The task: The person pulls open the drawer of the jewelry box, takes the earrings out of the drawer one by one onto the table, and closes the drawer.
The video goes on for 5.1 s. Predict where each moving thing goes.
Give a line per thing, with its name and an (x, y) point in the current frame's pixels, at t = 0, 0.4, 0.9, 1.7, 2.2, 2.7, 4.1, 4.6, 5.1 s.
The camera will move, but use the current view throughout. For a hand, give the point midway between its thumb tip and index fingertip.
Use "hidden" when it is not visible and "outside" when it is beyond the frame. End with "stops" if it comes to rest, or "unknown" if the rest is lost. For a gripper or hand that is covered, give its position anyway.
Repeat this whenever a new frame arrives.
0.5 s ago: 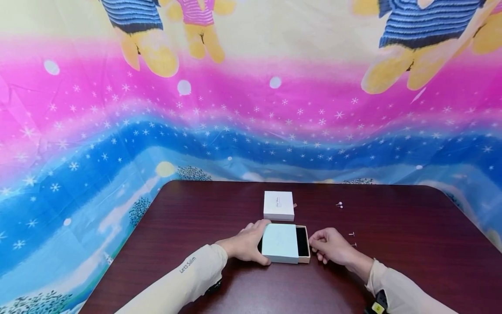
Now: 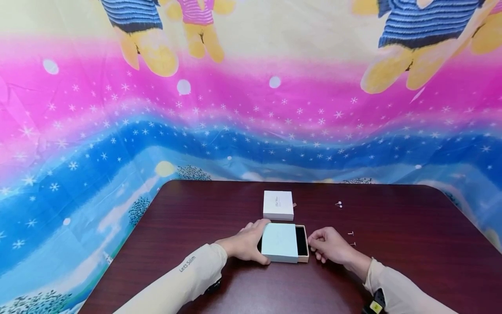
right hand: (310, 246) (309, 246) (308, 246) (306, 246) (305, 245) (303, 246) (299, 245) (299, 245) unknown

